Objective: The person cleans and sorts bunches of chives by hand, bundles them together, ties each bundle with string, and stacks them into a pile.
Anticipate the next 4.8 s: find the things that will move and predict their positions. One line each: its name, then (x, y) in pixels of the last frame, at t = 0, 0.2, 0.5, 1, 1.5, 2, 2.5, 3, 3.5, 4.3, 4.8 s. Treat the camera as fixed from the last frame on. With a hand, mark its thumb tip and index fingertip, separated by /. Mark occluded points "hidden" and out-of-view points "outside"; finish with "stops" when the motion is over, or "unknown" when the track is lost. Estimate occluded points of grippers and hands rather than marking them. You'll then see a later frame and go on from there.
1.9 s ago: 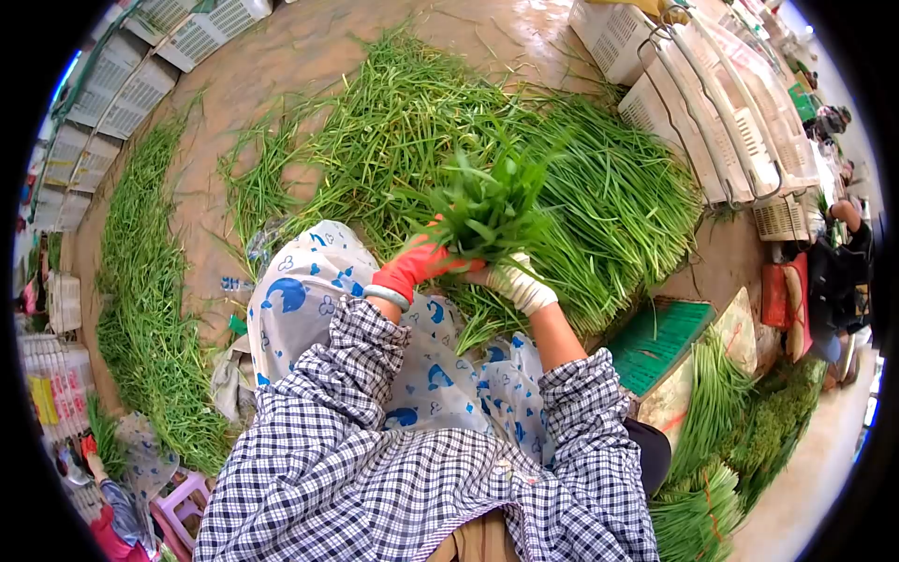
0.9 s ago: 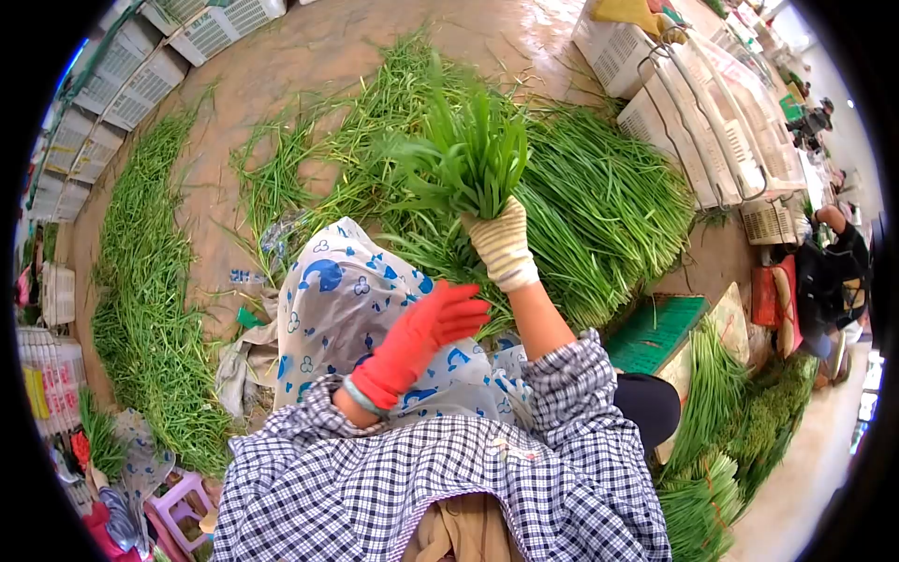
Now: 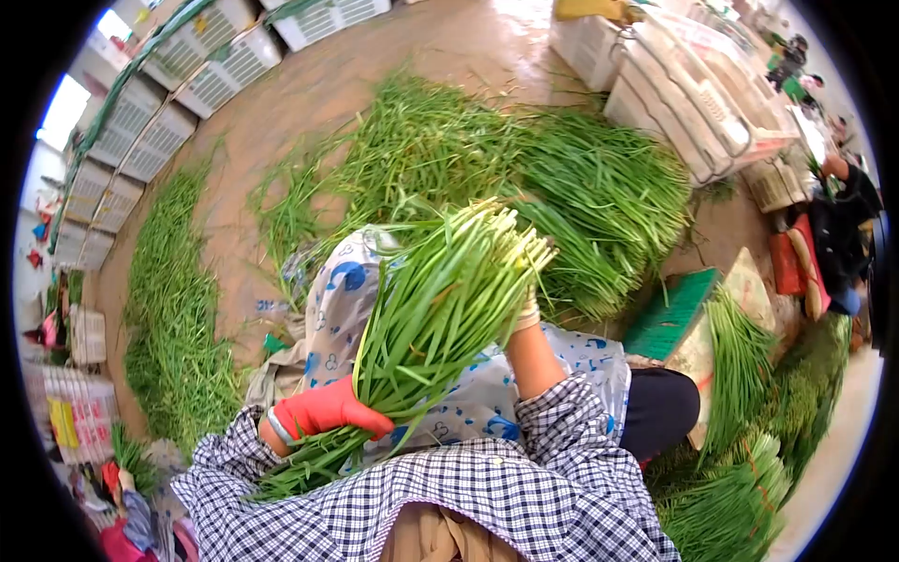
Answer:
bunch of chives: (428, 316) (413, 333) (406, 354) (410, 371) (417, 360) (427, 368) (417, 351) (405, 342) (407, 338) (401, 342) (407, 339)
left hand: (391, 428)/(413, 397) (380, 440)/(396, 399) (367, 440)/(378, 403) (367, 435)/(380, 375) (363, 432)/(375, 369) (365, 426)/(373, 375) (362, 432)/(374, 390) (379, 436)/(380, 401) (373, 433)/(374, 394) stops
right hand: (542, 245)/(485, 226) (508, 200)/(486, 193) (564, 142)/(557, 135) (452, 356)/(441, 308) (471, 233)/(457, 250) (490, 7)/(486, 16) (485, 219)/(474, 215) (434, 304)/(446, 285) (433, 112)/(448, 88) (389, 282)/(395, 257) (424, 133)/(447, 112)

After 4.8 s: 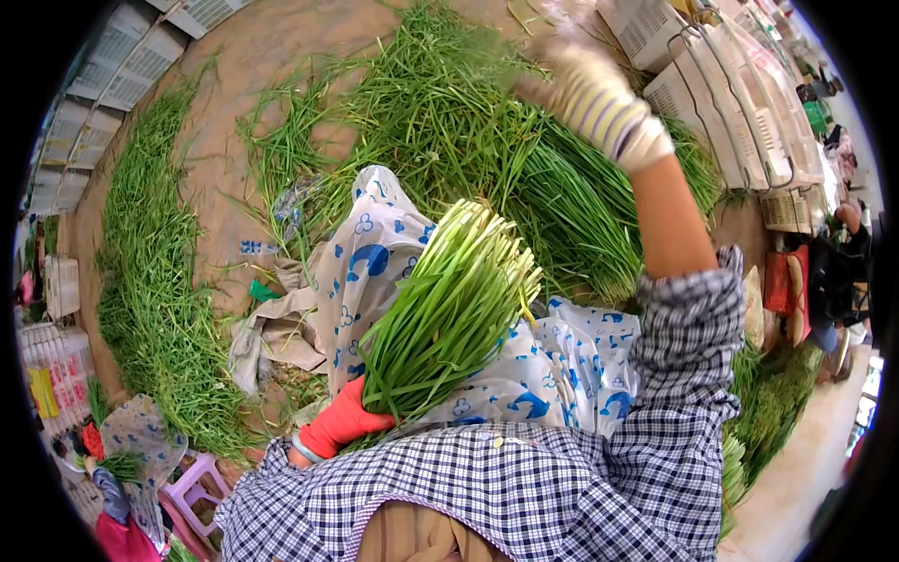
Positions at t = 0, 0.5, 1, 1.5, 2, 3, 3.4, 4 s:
bunch of chives: (442, 316) (444, 317) (442, 313) (424, 304) (419, 301) (418, 298) (415, 303) (388, 314)
left hand: (402, 421)/(404, 377) (401, 420)/(406, 375) (398, 424)/(403, 379) (389, 424)/(395, 374) (386, 429)/(397, 383) (387, 425)/(396, 369) stops
right hand: (513, 84)/(540, 66) (476, 133)/(477, 83) (521, 6)/outside (515, 238)/(518, 225) (449, 206)/(440, 169) (448, 130)/(448, 111) (423, 187)/(410, 167) (415, 297)/(393, 255)

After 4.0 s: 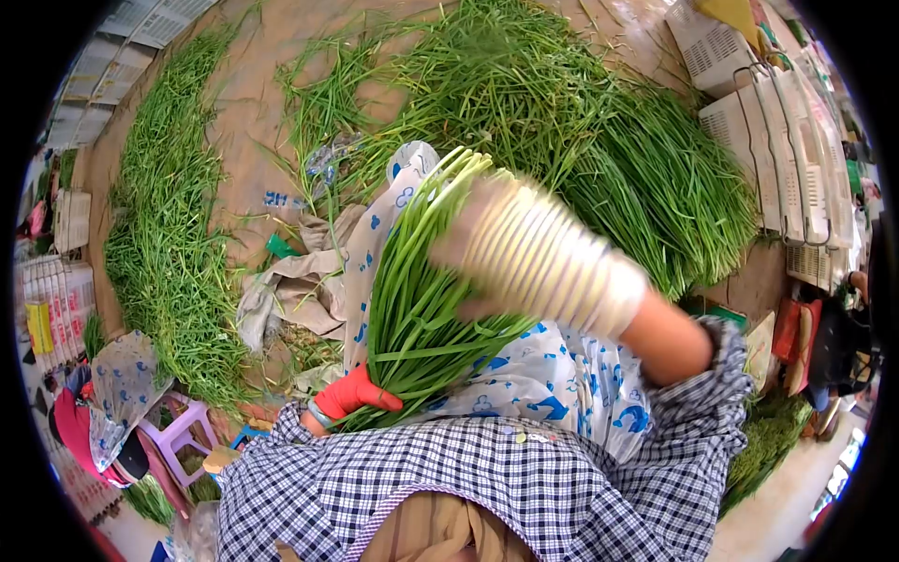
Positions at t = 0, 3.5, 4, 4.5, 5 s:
bunch of chives: (424, 298) hidden hidden (452, 296) (448, 311)
right hand: (471, 292)/(454, 243) (474, 250)/(503, 220) (676, 123)/(669, 100) (533, 272)/(523, 220) (547, 249)/(528, 211)

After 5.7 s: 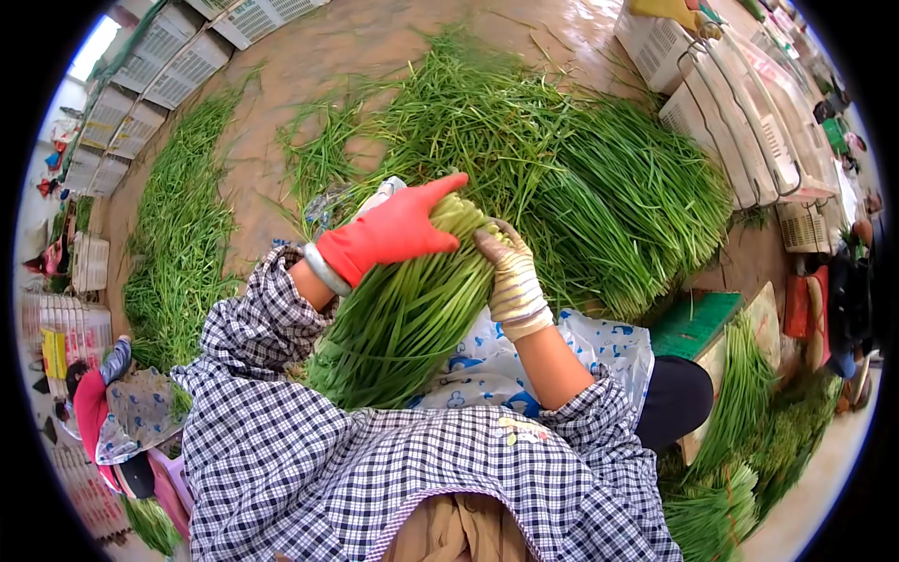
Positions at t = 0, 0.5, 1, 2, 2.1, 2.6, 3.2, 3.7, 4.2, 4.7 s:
bunch of chives: (407, 309) (409, 314) (526, 153) (472, 352) (486, 357) (519, 352) (510, 338) (503, 329) (474, 306) (468, 307)
left hand: (454, 245)/(465, 177) (466, 227)/(472, 172) (131, 98)/(108, 85) (531, 276)/(540, 231) (540, 294)/(545, 246) (509, 354)/(541, 349) (475, 339)/(509, 340) (462, 329)/(501, 325) (431, 310)/(475, 299) (424, 312)/(465, 292)
right hand: (480, 231)/(483, 217) (490, 223)/(489, 213) (829, 132)/(818, 103) (557, 291)/(550, 275) (569, 301)/(563, 283) (573, 283)/(570, 263) (552, 221)/(538, 206) (535, 225)/(541, 228) (602, 132)/(598, 129) (612, 183)/(609, 172)

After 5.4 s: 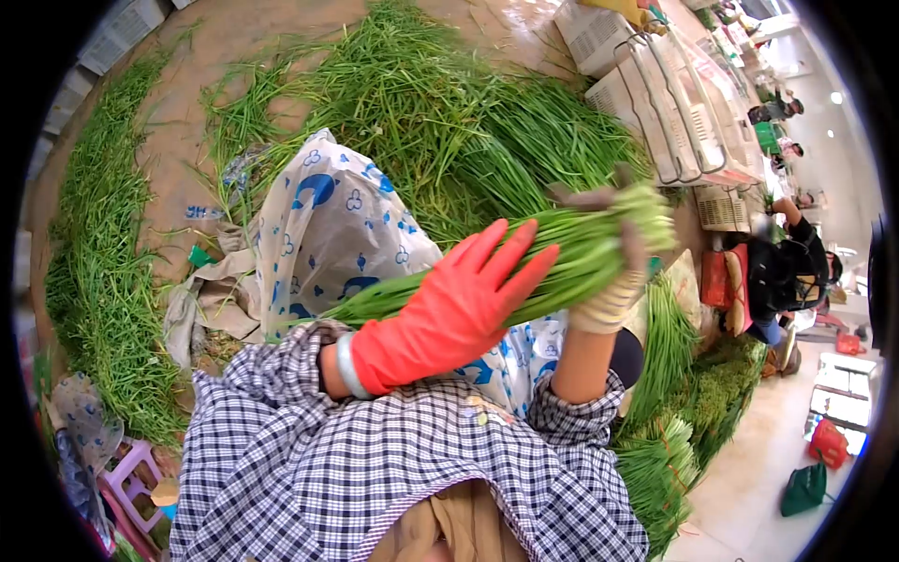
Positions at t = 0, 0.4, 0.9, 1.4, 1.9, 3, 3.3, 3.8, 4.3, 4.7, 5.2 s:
bunch of chives: (541, 260) (665, 275) (668, 305) (686, 320) (689, 336) (677, 353) (674, 350) (671, 357) (671, 346) stops
few loose chive stalks: hidden hidden hidden hidden hidden hidden hidden hidden hidden (706, 342) (610, 202)
left hand: (490, 305)/(530, 229) (409, 284)/(427, 221) (583, 256)/(573, 249) (605, 206)/(602, 211) (656, 251)/(642, 260) (660, 200)/(669, 171) (705, 287)/(705, 263) (663, 338)/(684, 312) (658, 329)/(690, 310) (699, 332)/(697, 330) (606, 169)/(602, 166)
right hand: (640, 231)/(623, 182) (795, 355)/(816, 314) (788, 388)/(809, 349) (782, 409)/(797, 383) (769, 415)/(786, 386) (677, 318)/(689, 303) (660, 306)/(684, 289) (651, 332)/(687, 325) (682, 359)/(686, 356) (707, 346)/(720, 345) (683, 335)/(691, 330)

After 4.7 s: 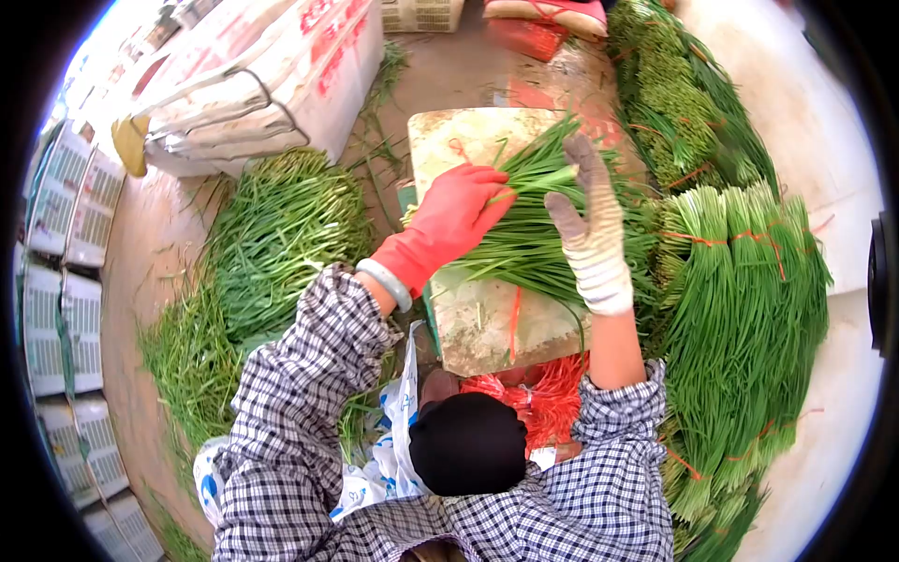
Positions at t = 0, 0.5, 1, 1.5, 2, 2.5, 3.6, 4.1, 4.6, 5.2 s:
few loose chive stalks: (541, 183) (237, 384) (217, 396) (203, 405) (199, 461) (248, 500) hidden hidden hidden hidden
left hand: (507, 203)/(510, 194) (202, 390)/(206, 376) (262, 406)/(267, 398) (202, 405)/(199, 400) (167, 441)/(182, 448) (129, 453)/(134, 440) (265, 420)/(263, 414) (215, 426)/(214, 428) (431, 437)/(441, 414) (332, 376)/(319, 364)
right hand: (537, 203)/(554, 162) (527, 195)/(529, 168) (278, 353)/(255, 340) (230, 420)/(215, 391) (197, 460)/(189, 448) (190, 454)/(175, 428) (411, 213)/(393, 179) (327, 361)/(307, 340) (358, 346)/(328, 309) (332, 350)/(317, 305)

